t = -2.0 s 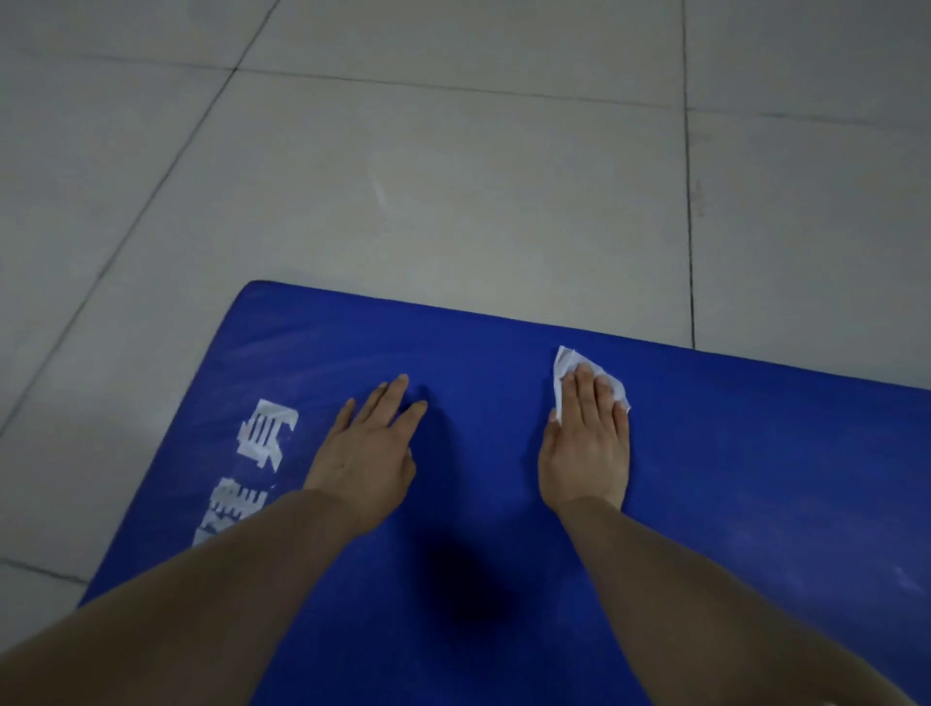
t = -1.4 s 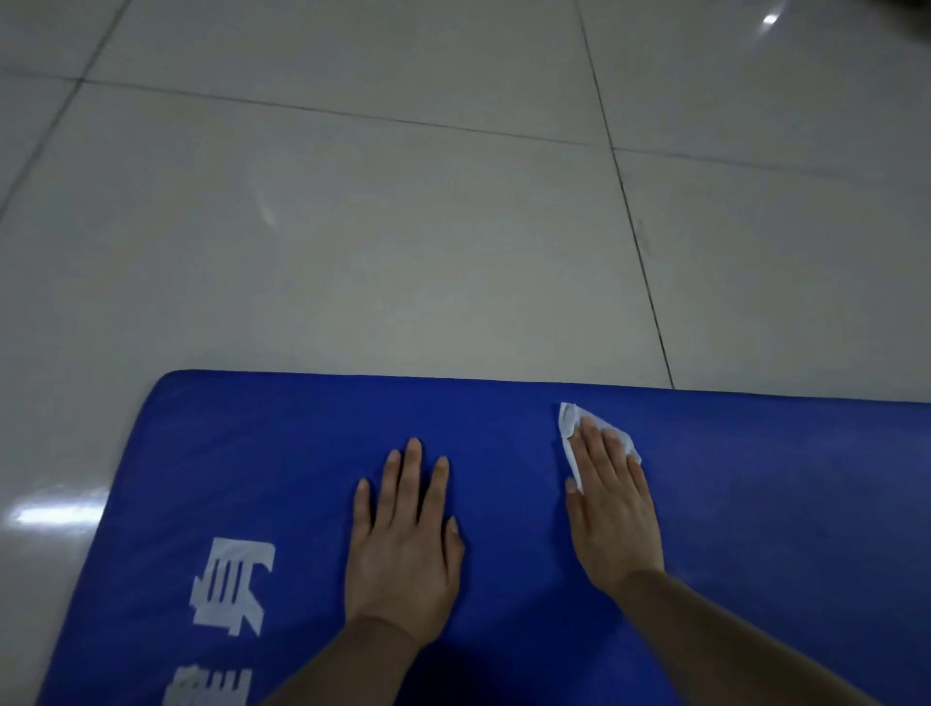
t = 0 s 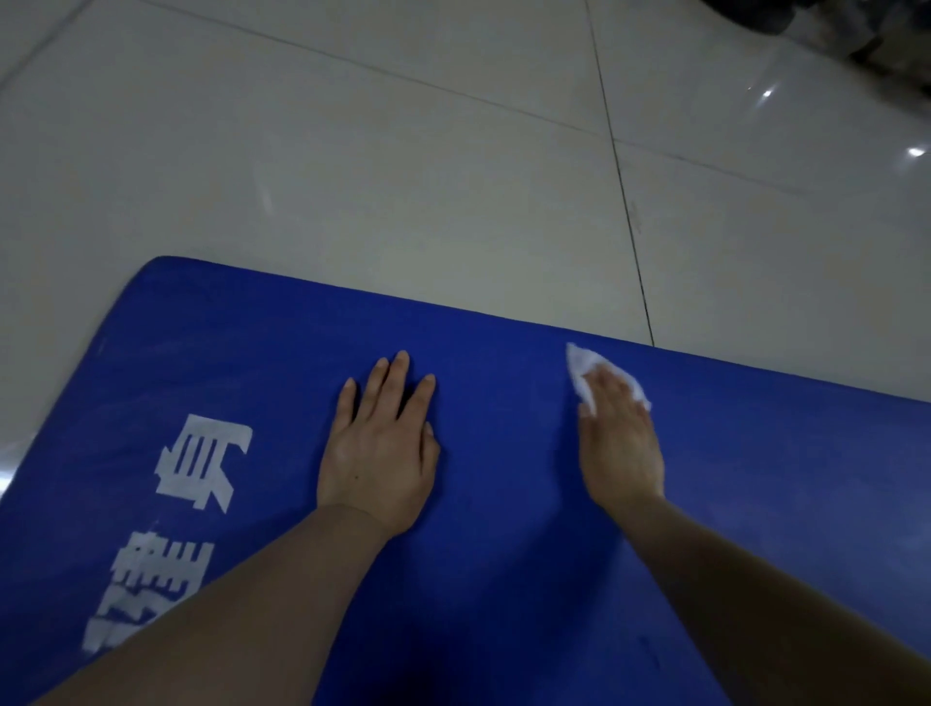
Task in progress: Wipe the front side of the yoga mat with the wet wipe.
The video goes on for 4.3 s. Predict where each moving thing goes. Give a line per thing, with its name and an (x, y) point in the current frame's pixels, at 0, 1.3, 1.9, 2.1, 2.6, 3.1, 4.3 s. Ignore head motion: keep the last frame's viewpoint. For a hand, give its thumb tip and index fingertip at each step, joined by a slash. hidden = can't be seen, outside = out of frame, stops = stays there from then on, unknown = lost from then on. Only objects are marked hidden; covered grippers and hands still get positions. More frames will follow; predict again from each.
white wet wipe: (602, 380) (598, 401) (619, 413) (455, 406) (581, 440) (643, 458) (619, 504)
left hand: (428, 420)/(422, 378) (408, 436)/(408, 390) (398, 434)/(397, 394) (400, 437)/(397, 391) (391, 432)/(399, 384) (394, 430)/(401, 377) (365, 525)/(377, 466)
right hand: (587, 407)/(591, 370) (571, 421)/(590, 383) (591, 434)/(603, 399) (436, 448)/(441, 407) (549, 469)/(563, 428) (614, 477)/(642, 440) (585, 519)/(613, 484)

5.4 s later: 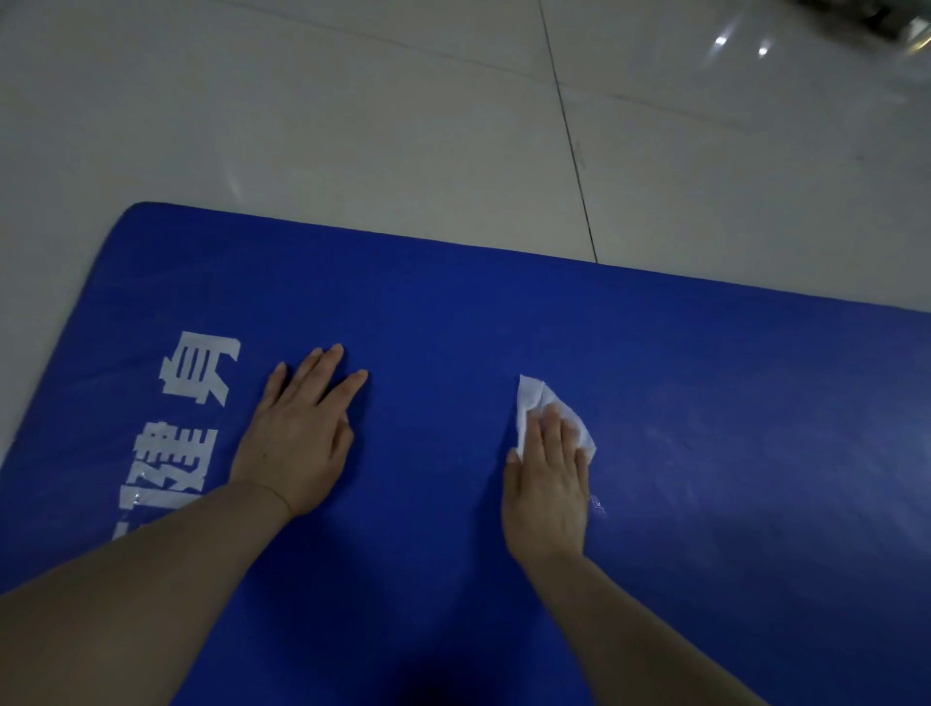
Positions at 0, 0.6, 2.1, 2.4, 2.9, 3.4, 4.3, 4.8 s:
white wet wipe: (548, 418) (587, 441) (414, 529) (557, 518) (610, 508) (572, 528) (540, 506) (538, 503)
left hand: (336, 414)/(354, 371) (336, 415)/(353, 368) (339, 469)/(352, 429) (339, 469)/(354, 427) (341, 520)/(361, 475) (341, 581)/(365, 530) (342, 595)/(359, 540) (360, 579)/(371, 518)
right hand: (518, 454)/(532, 408) (562, 468)/(580, 427) (401, 598)/(395, 536) (519, 551)/(536, 508) (586, 541)/(604, 497) (543, 572)/(563, 519) (492, 549)/(532, 487) (475, 541)/(536, 482)

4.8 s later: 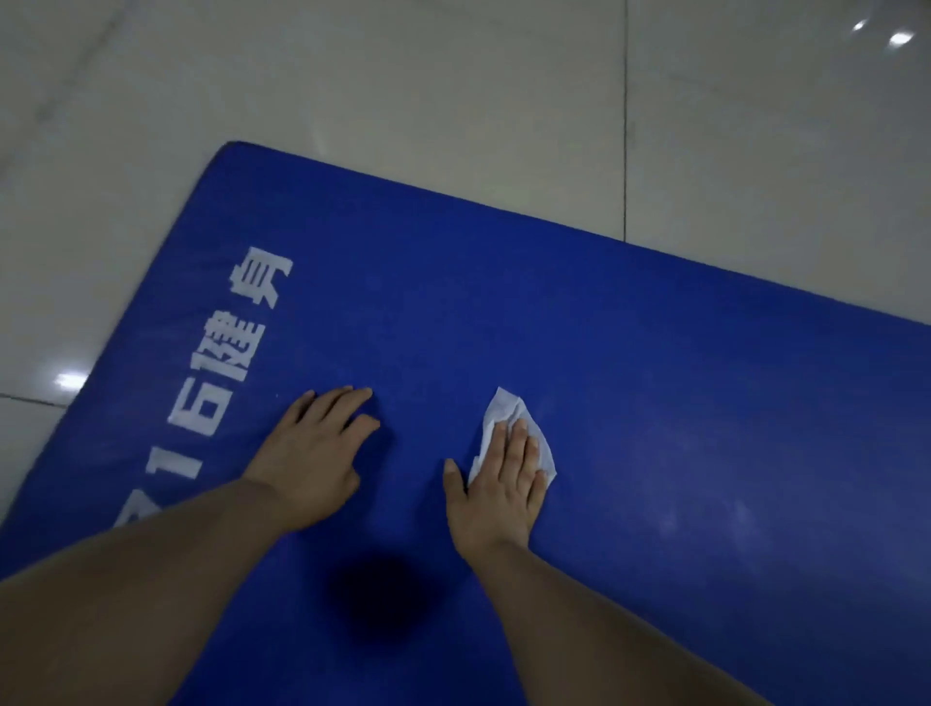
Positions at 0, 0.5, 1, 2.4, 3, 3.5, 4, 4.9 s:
white wet wipe: (512, 435) (516, 436) (530, 495) (363, 562) (390, 568) (465, 577) (541, 616) (282, 681)
left hand: (353, 459)/(371, 419) (339, 463)/(338, 411) (354, 467)/(358, 407) (289, 535)/(307, 477) (286, 542)/(309, 484) (278, 548)/(303, 492) (274, 552)/(300, 493) (295, 561)/(320, 503)
right hand: (451, 453)/(515, 419) (475, 459)/(507, 418) (490, 509)/(523, 471) (333, 621)/(344, 556) (351, 621)/(365, 561) (425, 616)/(450, 561) (500, 631)/(531, 587) outside/(249, 694)

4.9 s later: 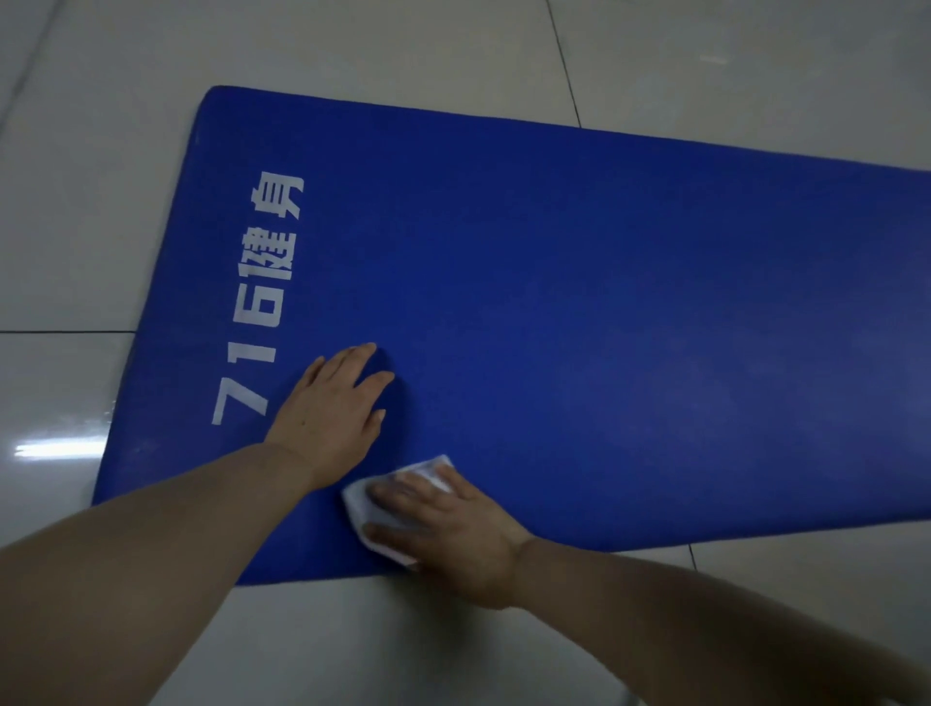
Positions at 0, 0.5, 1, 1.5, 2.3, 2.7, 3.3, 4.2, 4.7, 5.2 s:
white wet wipe: (396, 505) (536, 525) (551, 518) (581, 391) (578, 159) (520, 133) (507, 131) (574, 130) stops
left hand: (384, 399)/(390, 357) (383, 405)/(390, 365) (392, 399)/(398, 362) (464, 363)/(466, 328) (512, 206)/(491, 184) (499, 214)/(478, 196) (498, 216)/(476, 201) (497, 220)/(474, 203) (494, 186)/(472, 171) (498, 184)/(478, 158)
right hand: (421, 554)/(372, 517) (570, 565)/(524, 541) (585, 554)/(540, 541) (576, 410)/(564, 376) (572, 164)/(579, 143) (516, 154)/(513, 113) (502, 145)/(490, 113) (563, 133)/(552, 122) (559, 134)/(547, 140) (555, 139)/(551, 135)

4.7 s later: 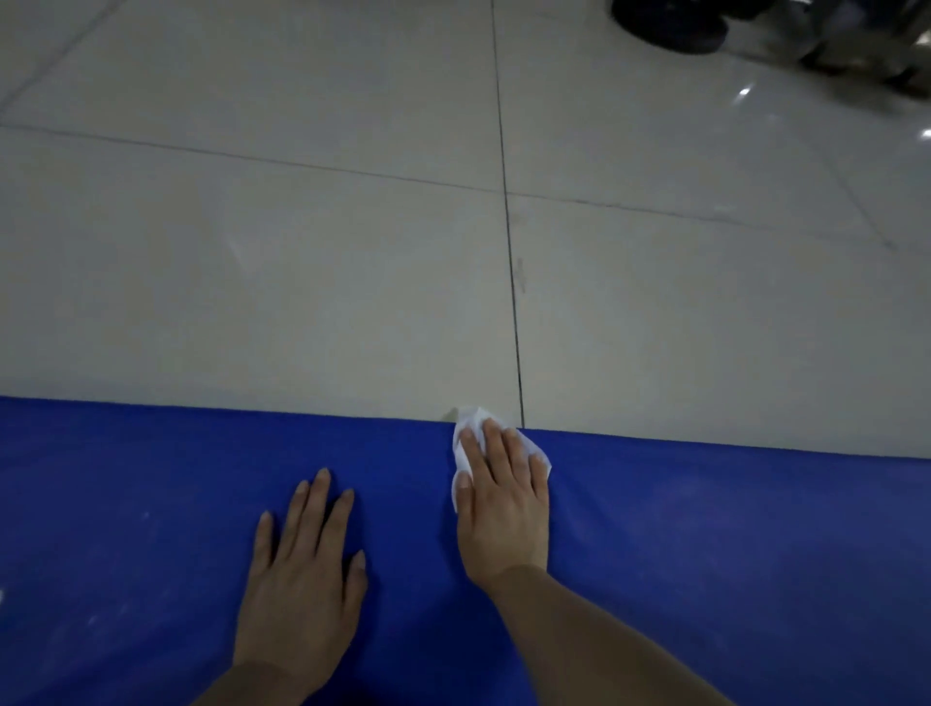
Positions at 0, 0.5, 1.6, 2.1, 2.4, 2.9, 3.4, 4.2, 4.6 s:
white wet wipe: (495, 451) (494, 448) (503, 475) (540, 455) (392, 492) (417, 536) (544, 558) (371, 619) (571, 627)
left hand: (355, 554)/(339, 502) (361, 555)/(346, 489) (349, 552)/(347, 499) (346, 551)/(345, 500) (347, 554)/(344, 506) (349, 544)/(344, 494) (336, 559)/(346, 511) (298, 671)/(315, 608) (302, 667)/(319, 602)
right hand: (470, 462)/(468, 439) (467, 464)/(473, 433) (460, 486)/(487, 440) (510, 466)/(520, 422) (366, 536)/(364, 471) (389, 586)/(388, 511) (508, 579)/(528, 524) (336, 684)/(341, 587) (531, 634)/(561, 577)

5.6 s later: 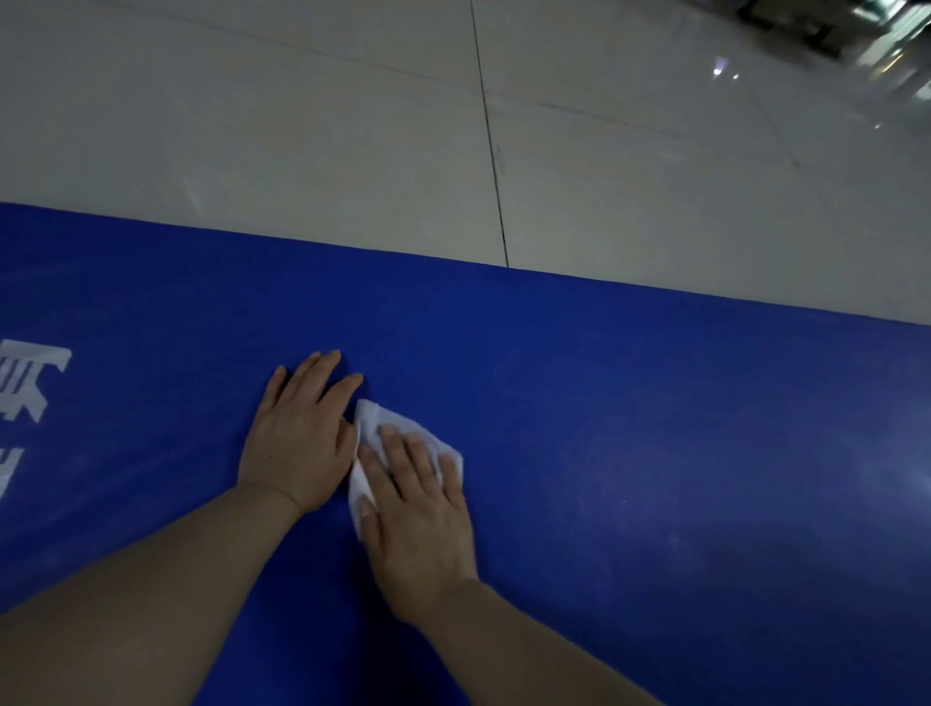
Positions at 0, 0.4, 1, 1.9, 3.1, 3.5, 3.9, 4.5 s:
white wet wipe: (400, 459) (590, 456) (393, 476) (479, 498) (401, 604) (611, 566) (393, 670) outside
left hand: (336, 414)/(345, 378) (334, 430)/(348, 387) (332, 534)/(346, 486) (329, 543)/(343, 494) (332, 542)/(340, 495) (302, 638)/(332, 578) (297, 642)/(321, 581) (300, 638)/(324, 577)
right hand: (370, 498)/(374, 449) (564, 479)/(581, 429) (350, 533)/(366, 481) (455, 537)/(458, 484) (358, 665)/(374, 582) (578, 581)/(607, 532) outside/(360, 647) outside/(358, 681)

